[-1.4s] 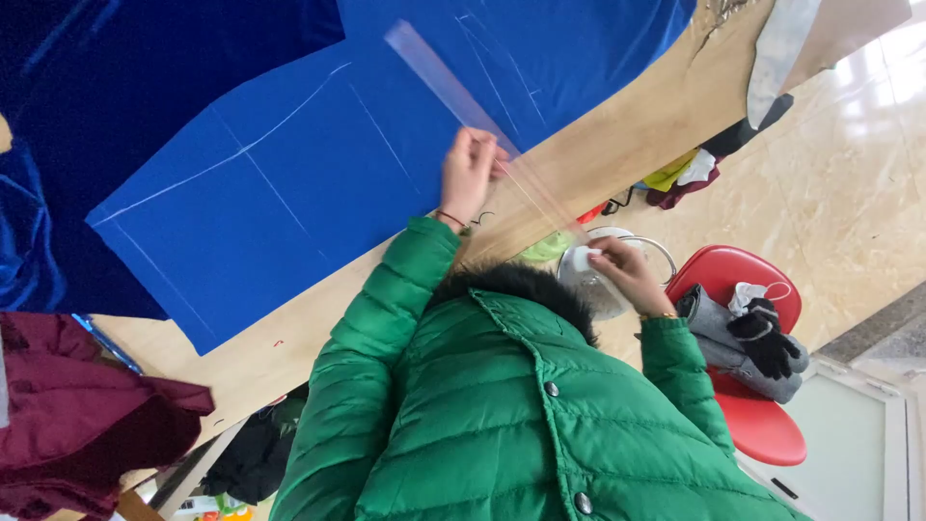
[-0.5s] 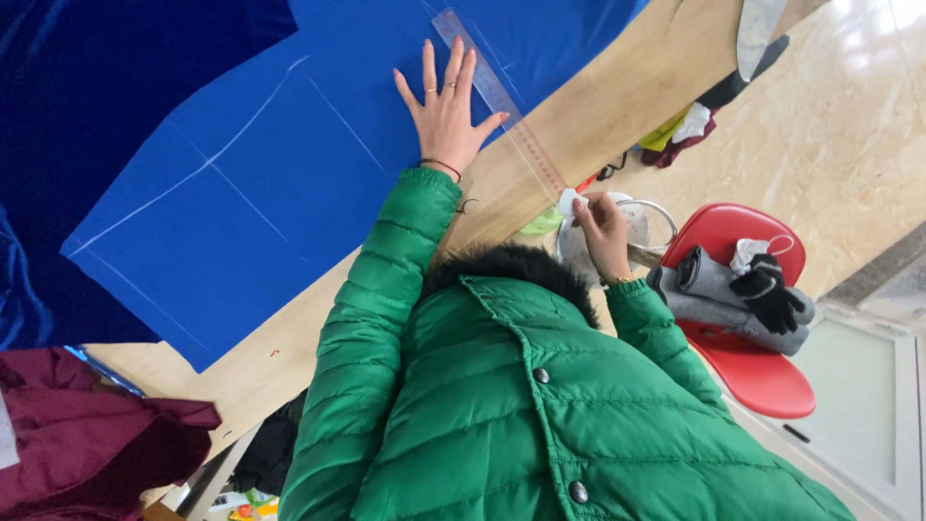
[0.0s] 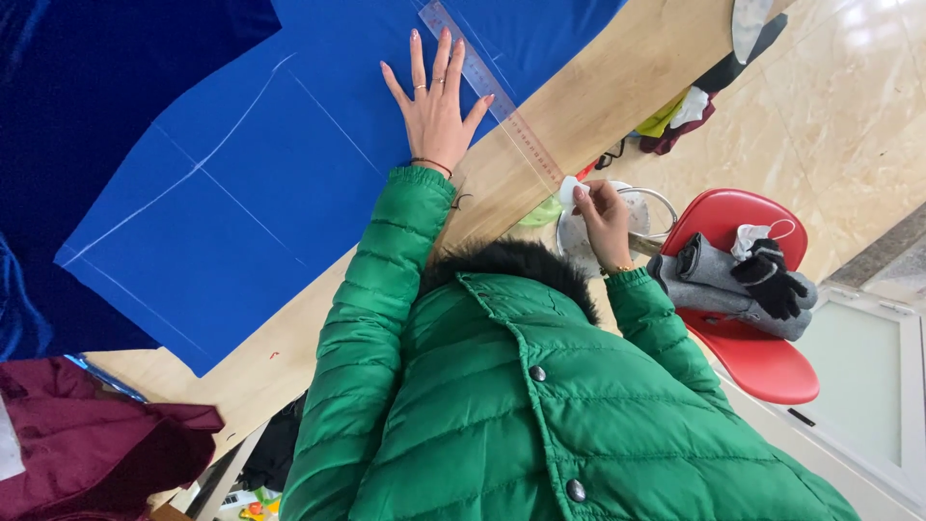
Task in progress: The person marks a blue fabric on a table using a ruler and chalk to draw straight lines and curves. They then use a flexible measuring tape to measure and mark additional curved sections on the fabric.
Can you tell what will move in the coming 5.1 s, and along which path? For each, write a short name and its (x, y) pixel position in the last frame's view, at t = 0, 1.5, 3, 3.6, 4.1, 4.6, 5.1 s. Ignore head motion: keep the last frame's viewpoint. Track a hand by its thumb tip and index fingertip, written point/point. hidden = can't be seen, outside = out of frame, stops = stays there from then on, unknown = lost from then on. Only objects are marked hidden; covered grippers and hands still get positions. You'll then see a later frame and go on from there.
clear straight ruler: (544, 166) (544, 160) (542, 153) (496, 194) (443, 245) (440, 245) (446, 251)
white tailor's chalk: (572, 190) outside (519, 25) (534, 246) (485, 298) (480, 303) (462, 226)
left hand: (495, 93)/(462, 38) (505, 99)/(459, 37) (510, 105)/(464, 39) (464, 137)/(406, 78) (384, 184)/(352, 145) (389, 183)/(357, 144) (396, 187)/(361, 145)
right hand: (576, 189)/(578, 193) outside (517, 12)/(528, 23) (541, 230)/(538, 237) (489, 284)/(488, 290) (484, 287)/(483, 292) (468, 215)/(469, 216)

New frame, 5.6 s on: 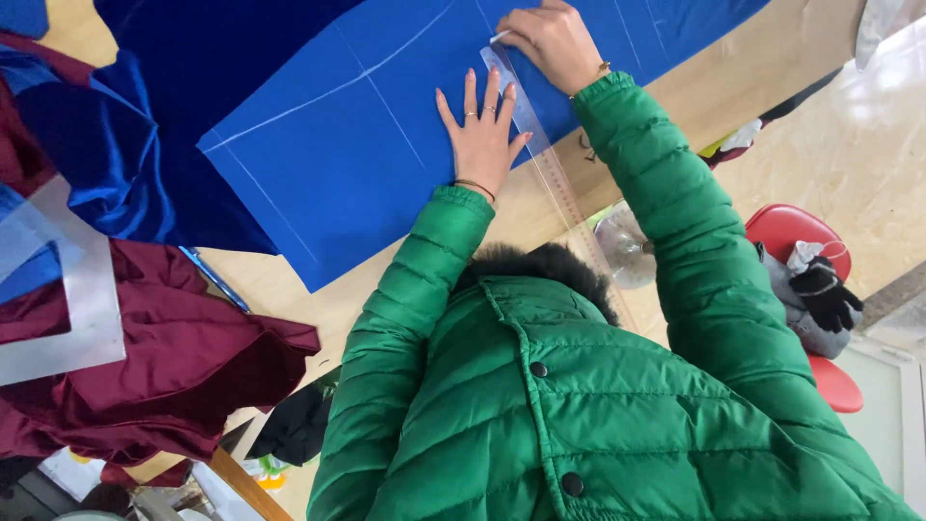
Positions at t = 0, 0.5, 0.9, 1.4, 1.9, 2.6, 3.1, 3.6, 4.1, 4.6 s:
clear straight ruler: (567, 203) (567, 200) (566, 198) (587, 168) (547, 79) (504, 44) stops
white tailor's chalk: (499, 38) (520, 25) (587, 207) (613, 203) (660, 52) outside outside outside outside (491, 22)
left hand: (530, 132)/(512, 82) (532, 132)/(513, 81) (529, 127)/(509, 76) (543, 114)/(520, 53) (541, 103)/(518, 68) (542, 93)/(510, 51) (545, 89)/(505, 45) (549, 89)/(506, 43) (561, 82)/(507, 43) (597, 63)/(551, 20)
right hand: (497, 37)/(501, 32) (527, 13)/(538, 35) (600, 206)/(610, 213) (625, 198)/(623, 204) (664, 39)/(667, 31) outside outside outside outside (487, 21)/(485, 21)

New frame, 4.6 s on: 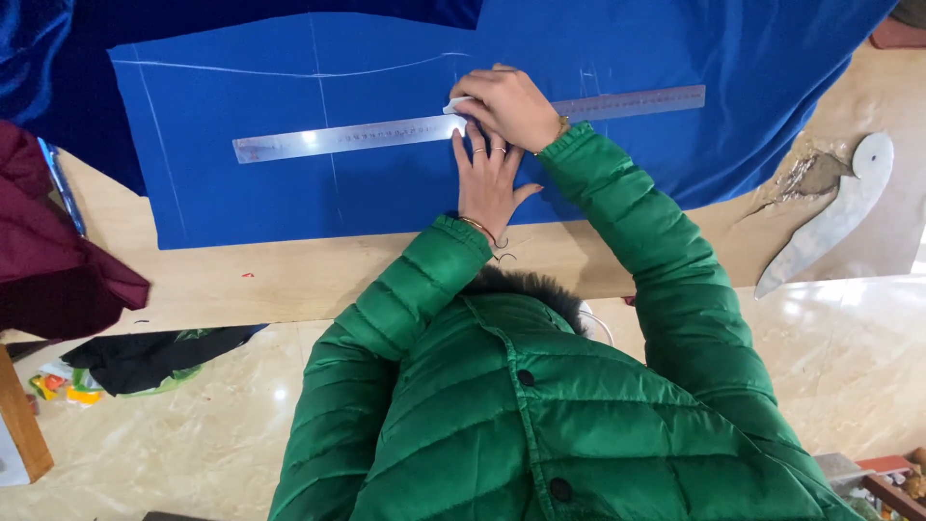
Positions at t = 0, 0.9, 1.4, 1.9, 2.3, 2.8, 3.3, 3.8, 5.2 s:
clear straight ruler: (470, 124) (469, 126) (489, 149) (509, 269) (575, 326) (597, 329) (602, 319) (601, 311) (593, 321)
white tailor's chalk: (456, 106) (660, 145) (592, 273) (505, 310) (571, 347) (596, 336) (604, 331) (634, 299) (584, 352)
left hand: (544, 186)/(520, 129) (514, 158)/(507, 121) (480, 160)/(476, 149) (523, 290)/(525, 266) (577, 257)/(594, 192) (575, 211)/(614, 184) (580, 216)/(596, 210) (589, 237)/(609, 194) (595, 241)/(608, 191)
right hand: (451, 104)/(453, 101) (662, 145)/(670, 141) (592, 274)/(600, 273) (504, 310)/(512, 309) (576, 348)/(574, 352) (601, 338)/(596, 346) (609, 331)/(605, 339) (639, 299)/(634, 305) (589, 355)/(582, 356)

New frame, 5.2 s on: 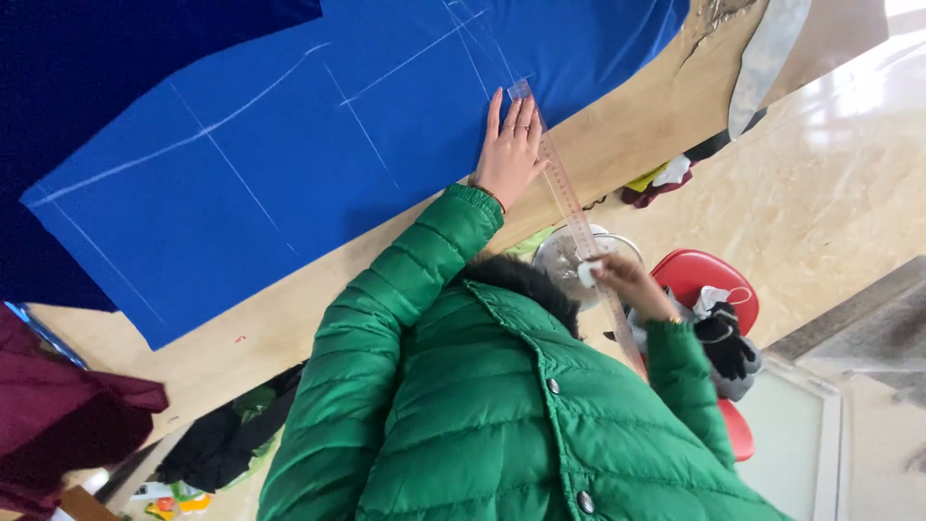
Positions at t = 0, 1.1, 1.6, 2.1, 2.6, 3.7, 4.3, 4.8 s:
clear straight ruler: (583, 239) (487, 155) (458, 141) (461, 142) (459, 139) (513, 142) stops
white tailor's chalk: (589, 272) (480, 224) (556, 149) (540, 84) (530, 78) (543, 244) (564, 247) (562, 141)
left hand: (550, 163)/(538, 109) (481, 102)/(491, 104) (475, 94)/(475, 54) (466, 139)/(477, 106) (466, 140)/(473, 103) (509, 119)/(494, 120) (525, 154)/(517, 94) (538, 165)/(505, 101)
right hand: (594, 273)/(589, 277) (486, 224)/(480, 227) (560, 150)/(561, 167) (540, 81)/(545, 68) (528, 72)/(534, 61) (543, 250)/(548, 247) (567, 251)/(564, 255) (565, 146)/(572, 137)

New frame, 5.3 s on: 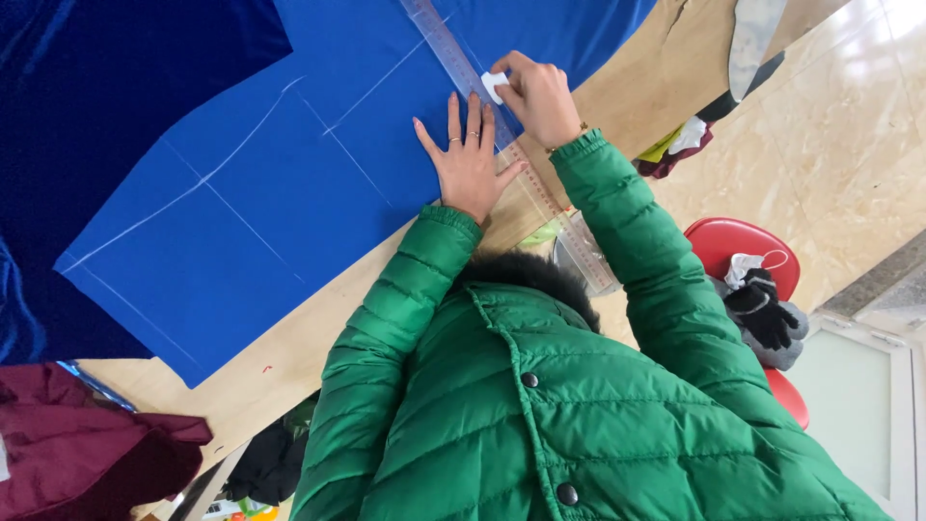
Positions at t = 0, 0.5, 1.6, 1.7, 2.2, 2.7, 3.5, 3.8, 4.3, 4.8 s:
clear straight ruler: (509, 148) (508, 144) (511, 149) (511, 147) (502, 143) (622, 5) stops
white tailor's chalk: (495, 85) (581, 184) (496, 87) (507, 106) (557, 231) (622, 34) (515, 97) (510, 106) (509, 106) (507, 56)
left hand: (526, 160)/(487, 106) (527, 162)/(488, 102) (529, 161)/(491, 102) (527, 160)/(490, 103) (526, 165)/(487, 102) (520, 171)/(501, 138) (517, 170)/(501, 129) (519, 171)/(504, 129) (519, 172)/(505, 136) (518, 169)/(504, 138)
right hand: (499, 83)/(496, 73) (585, 183)/(590, 200) (499, 81)/(500, 73) (504, 97)/(513, 101) (564, 229)/(561, 236) (634, 26)/(630, 47) (510, 99)/(511, 100) (508, 112)/(509, 112) (505, 111)/(510, 112) (506, 55)/(508, 57)

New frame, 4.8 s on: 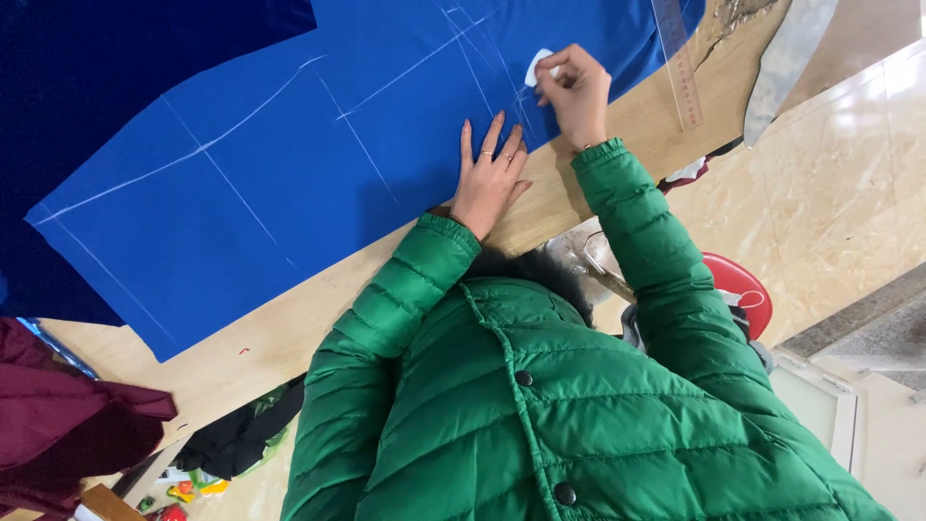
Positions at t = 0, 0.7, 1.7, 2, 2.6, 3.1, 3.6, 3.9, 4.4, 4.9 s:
white tailor's chalk: (538, 68) (531, 88) (771, 134) (775, 111) (857, 67) (619, 90) outside outside outside outside
grey French curve ruler: (789, 55) (789, 55) (789, 55) (790, 114) (866, 64) (428, 141) (404, 65) (413, 40) (400, 26) (409, 34)
left hand: (530, 182)/(521, 149) (529, 184)/(521, 149) (551, 236)/(549, 211) (551, 246)/(548, 221) (527, 194)/(538, 158) (395, 116)/(411, 105) (360, 35)/(327, 39) (356, 28)/(287, 13) (460, 111)/(405, 72) (452, 112)/(406, 71)
right hand: (537, 67)/(540, 69) (531, 87)/(533, 90) (780, 128)/(769, 142) (782, 99)/(771, 106) (866, 68)/(885, 39) (620, 86)/(617, 93) outside outside outside outside

